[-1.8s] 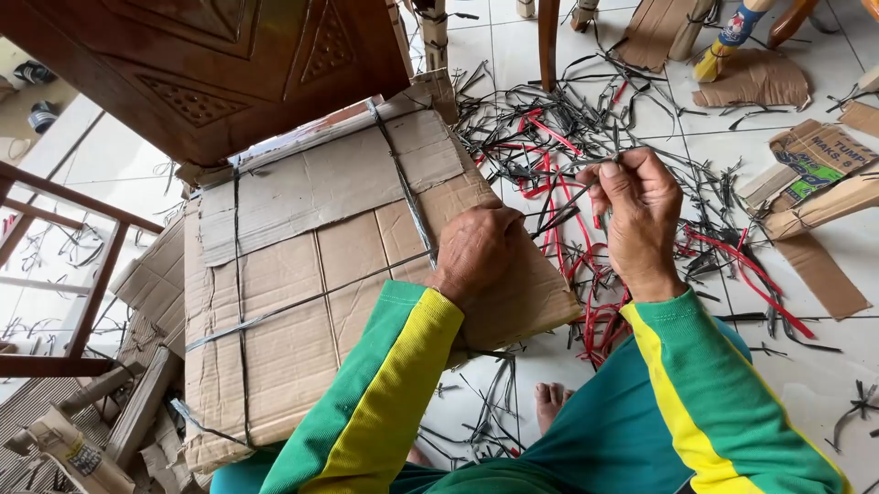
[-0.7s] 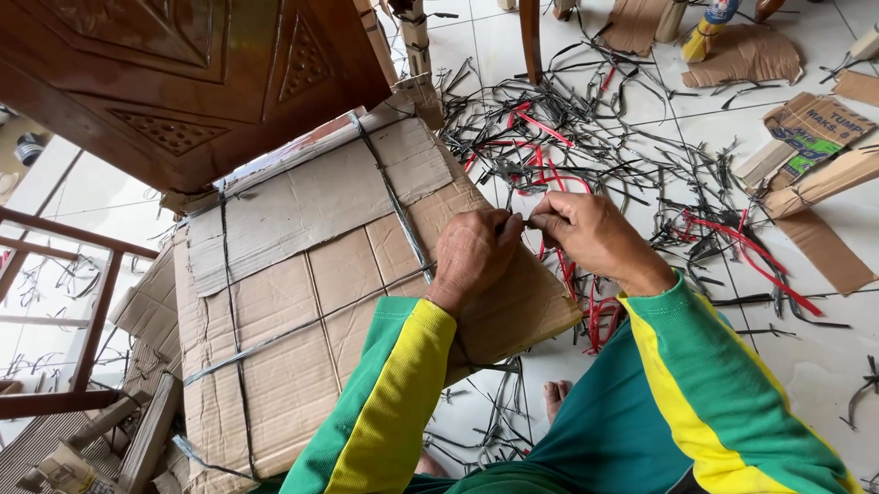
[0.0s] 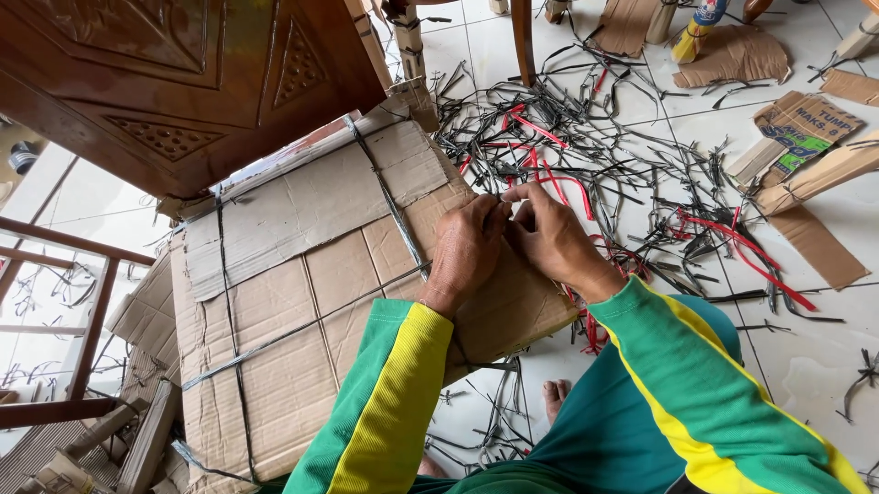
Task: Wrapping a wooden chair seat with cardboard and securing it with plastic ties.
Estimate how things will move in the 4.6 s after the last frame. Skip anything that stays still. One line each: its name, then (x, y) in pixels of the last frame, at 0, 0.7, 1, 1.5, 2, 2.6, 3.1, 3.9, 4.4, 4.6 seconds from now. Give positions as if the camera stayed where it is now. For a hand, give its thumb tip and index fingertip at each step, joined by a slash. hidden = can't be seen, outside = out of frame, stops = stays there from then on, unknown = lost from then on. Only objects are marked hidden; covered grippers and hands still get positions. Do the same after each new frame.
right hand: (512, 230)/(507, 201) (521, 226)/(520, 221) (522, 234)/(530, 230) (533, 228)/(544, 224) (519, 233)/(519, 214) (522, 226)/(515, 225) (524, 227)/(529, 219) (529, 232)/(530, 224) (526, 233)/(518, 225) (512, 234)/(513, 228)

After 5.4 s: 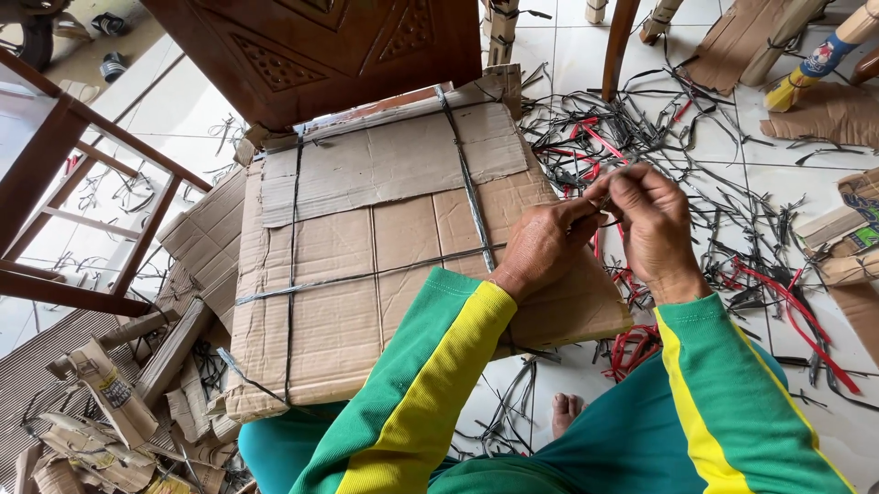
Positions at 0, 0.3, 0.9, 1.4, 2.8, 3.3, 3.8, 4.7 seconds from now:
long dark grey plastic tie: (439, 258) (439, 259) (439, 257) (435, 256) (416, 269) (414, 269) (411, 273) (435, 252)
small metal scissors: hidden (667, 163) (635, 175) (605, 197) (635, 191) (649, 186) (557, 224) (605, 215)
left hand: (595, 223)/(595, 222) (598, 229)/(599, 225) (575, 206)/(574, 184) (565, 220)/(551, 146) (493, 256)/(499, 248) (487, 252)/(489, 248) (486, 255)/(489, 253) (296, 291)/(287, 299)
right hand: (614, 179)/(604, 185) (657, 167)/(645, 169) (611, 183)/(597, 180) (579, 215)/(579, 203) (609, 185)/(594, 210) (613, 183)/(612, 151) (518, 221)/(518, 217) (569, 196)/(557, 222)

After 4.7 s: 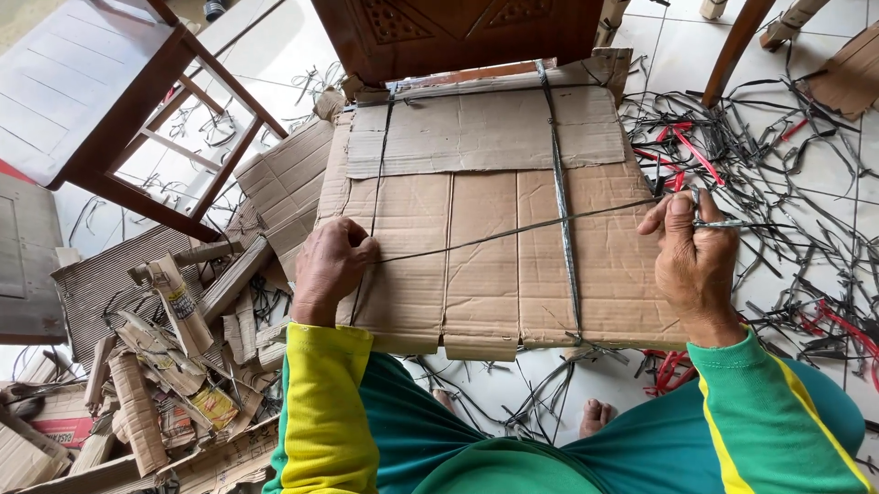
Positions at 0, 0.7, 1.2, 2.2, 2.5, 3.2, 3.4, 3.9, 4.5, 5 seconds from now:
long dark grey plastic tie: (518, 231) (521, 231) (515, 214) (521, 213) (511, 224) (513, 255) (500, 242) (496, 249) (501, 243) (498, 240)
small metal scissors: (714, 222) (719, 219) (704, 222) (714, 218) (705, 218) (651, 236) (667, 229) (656, 231) (631, 225) (624, 224)
left hand: (373, 245)/(363, 252) (381, 253)/(373, 246) (352, 239)/(349, 225) (375, 230)/(362, 214) (440, 225)/(429, 208) (611, 253)/(612, 250) (578, 255)/(573, 219) (562, 245)/(551, 208) (568, 239)/(574, 238) (564, 227)/(550, 245)
right hand: (678, 196)/(655, 222) (690, 192)/(667, 212) (665, 199)/(647, 229) (677, 197)/(650, 206) (669, 197)/(637, 215) (607, 230)/(610, 233) (628, 217)/(630, 223) (626, 217)/(631, 226) (612, 223)/(624, 227) (609, 223)/(619, 224)

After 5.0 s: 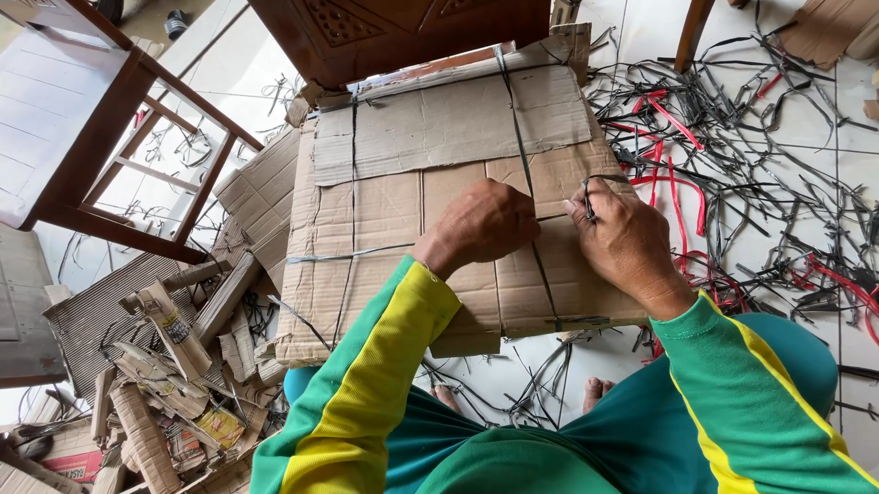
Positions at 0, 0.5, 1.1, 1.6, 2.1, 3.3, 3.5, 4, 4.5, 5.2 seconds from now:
long dark grey plastic tie: (467, 235) (462, 234) (453, 243) (448, 243) (490, 231) (472, 241) (463, 244) (455, 247) stops
small metal scissors: (589, 206) (616, 205) (623, 244) (664, 170) hidden hidden hidden hidden hidden hidden
left hand: (530, 215)/(518, 234) (505, 224)/(491, 234) (614, 204)/(593, 213) (563, 221)/(565, 197) (602, 199)/(608, 191) (645, 194)/(618, 221) (635, 202)/(613, 217) (627, 176)/(630, 196) (642, 177)/(632, 203) (629, 172)/(631, 193)
right hand: (575, 206)/(585, 206) (588, 195)/(579, 203) (583, 235)/(589, 258) (636, 172)/(614, 212) (746, 98)/(710, 144) (662, 120)/(656, 126) (666, 188)/(647, 176) (655, 211)/(642, 222) (629, 206)/(644, 195) (642, 202)/(639, 203)

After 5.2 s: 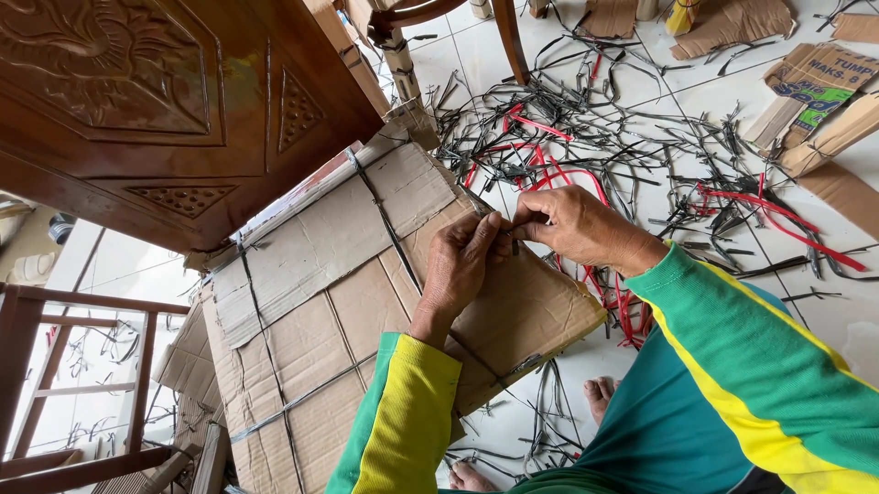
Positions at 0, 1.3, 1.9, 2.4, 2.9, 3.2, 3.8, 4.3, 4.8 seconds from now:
right hand: (522, 231)/(520, 232) (532, 231)/(514, 214) (551, 224)/(548, 228) (527, 220)/(528, 227) (516, 234)/(517, 220) (517, 234)/(506, 219) (524, 222)/(535, 230) (535, 213)/(533, 229) (524, 205)/(530, 231)

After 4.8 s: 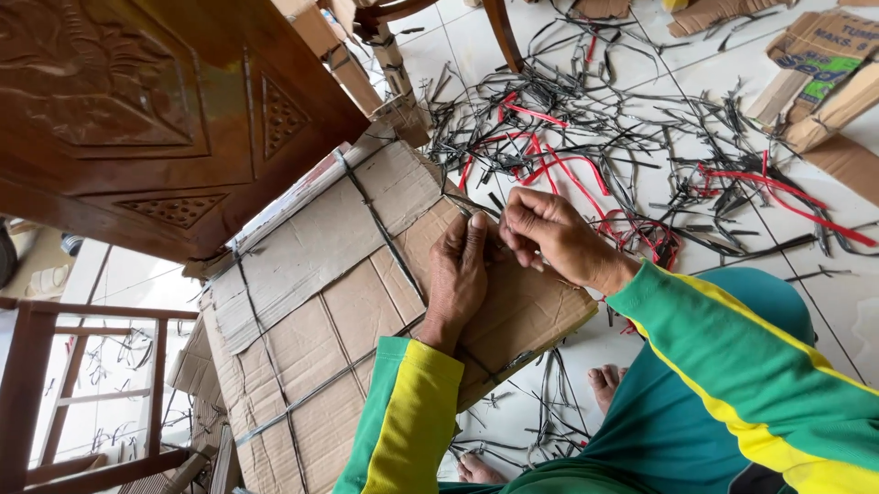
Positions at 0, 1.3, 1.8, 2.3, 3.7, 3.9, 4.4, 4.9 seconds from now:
long dark grey plastic tie: (375, 353) (390, 336) (397, 328) (395, 330) (385, 341) (381, 341) stops
left hand: (480, 215)/(501, 241) (480, 198)/(501, 237) (465, 217)/(487, 256) (525, 159)/(524, 196) (523, 233)/(525, 226) (523, 230)/(521, 225) (509, 236)/(503, 210) (517, 246)/(523, 220)
right hand: (507, 204)/(514, 230) (521, 197)/(522, 225) (530, 192)/(541, 211) (542, 193)/(537, 214) (528, 197)/(533, 212) (523, 202)/(532, 212) (524, 227)/(521, 225) (535, 212)/(526, 227)

